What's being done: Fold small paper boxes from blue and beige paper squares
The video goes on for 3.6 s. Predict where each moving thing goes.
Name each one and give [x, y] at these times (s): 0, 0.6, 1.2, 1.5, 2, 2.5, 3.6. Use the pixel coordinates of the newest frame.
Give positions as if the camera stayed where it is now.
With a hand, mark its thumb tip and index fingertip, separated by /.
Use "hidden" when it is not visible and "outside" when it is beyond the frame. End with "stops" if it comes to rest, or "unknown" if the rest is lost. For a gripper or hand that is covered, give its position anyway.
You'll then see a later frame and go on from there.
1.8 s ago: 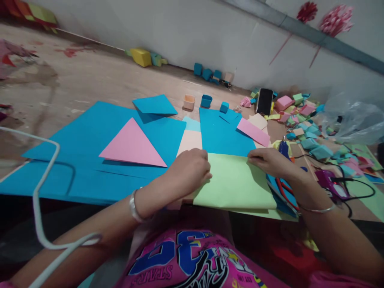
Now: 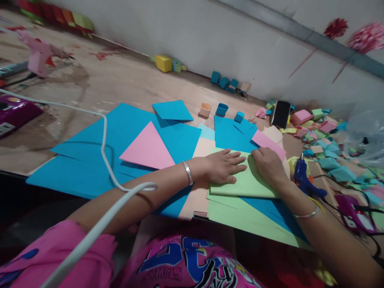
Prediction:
left hand: [237, 182]/[247, 169] [242, 187]/[250, 169] [239, 199]/[251, 169] [238, 201]/[251, 169] [243, 185]/[251, 170] [241, 181]/[251, 171] [242, 180]/[250, 170]
right hand: [256, 157]/[254, 159] [254, 158]/[255, 160] [239, 216]/[237, 186] [251, 223]/[252, 192] [261, 221]/[265, 196] [217, 217]/[219, 191] [246, 203]/[238, 193]

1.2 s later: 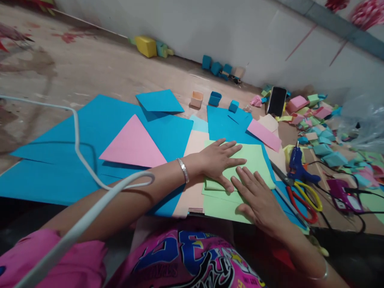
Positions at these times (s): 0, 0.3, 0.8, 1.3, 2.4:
left hand: [234, 192]/[246, 161] [234, 195]/[246, 160] [238, 177]/[246, 162] [237, 174]/[246, 162] [237, 172]/[245, 161]
right hand: [235, 208]/[232, 179] [247, 214]/[247, 184] [257, 211]/[261, 187] [213, 212]/[213, 186] [242, 195]/[233, 186]

